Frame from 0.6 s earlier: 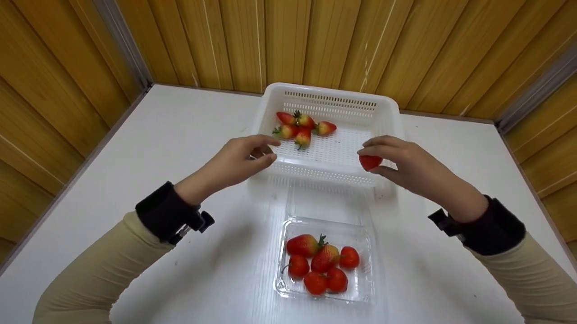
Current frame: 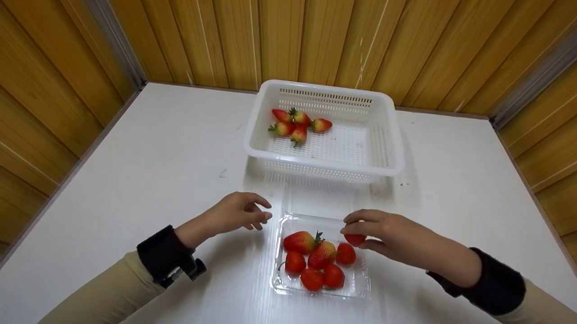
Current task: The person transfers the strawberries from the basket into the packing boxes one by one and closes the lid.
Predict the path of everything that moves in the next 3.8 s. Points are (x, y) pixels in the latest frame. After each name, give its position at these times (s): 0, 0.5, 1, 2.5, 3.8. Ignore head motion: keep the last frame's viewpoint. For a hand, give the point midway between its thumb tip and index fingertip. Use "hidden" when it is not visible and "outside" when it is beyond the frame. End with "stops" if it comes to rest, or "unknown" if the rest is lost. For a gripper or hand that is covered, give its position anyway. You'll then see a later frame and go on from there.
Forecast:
small round red fruit: (355, 237) (352, 268) (351, 276) (345, 276) (344, 274)
left hand: (275, 216) (283, 239) (286, 243) (286, 241) (254, 99)
right hand: (356, 245) (352, 278) (351, 288) (346, 287) (352, 104)

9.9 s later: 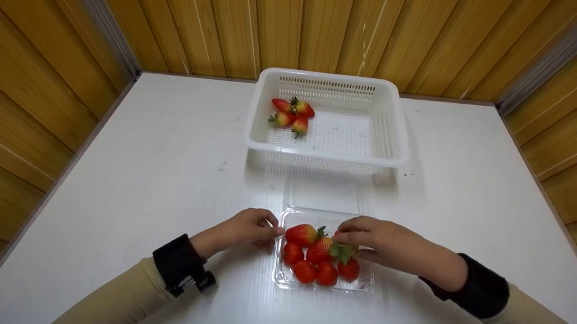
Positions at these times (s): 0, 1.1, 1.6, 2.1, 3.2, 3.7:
red-yellow strawberry with leaves: (345, 249) (344, 260) (344, 261) (347, 262) stops
left hand: (285, 236) (289, 240) (289, 241) (287, 240) (261, 136) (258, 95)
right hand: (349, 253) (347, 266) (348, 268) (351, 268) (368, 172) (360, 93)

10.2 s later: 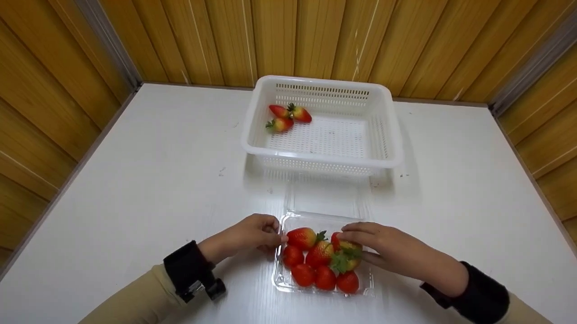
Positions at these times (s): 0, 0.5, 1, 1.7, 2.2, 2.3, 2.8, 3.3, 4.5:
left hand: (287, 245) (289, 244) (289, 244) (291, 244) (287, 243) (283, 243) (269, 215) (254, 144) (255, 117)
right hand: (353, 254) (354, 255) (351, 253) (350, 262) (358, 267) (359, 266) (360, 240) (360, 171) (338, 70)

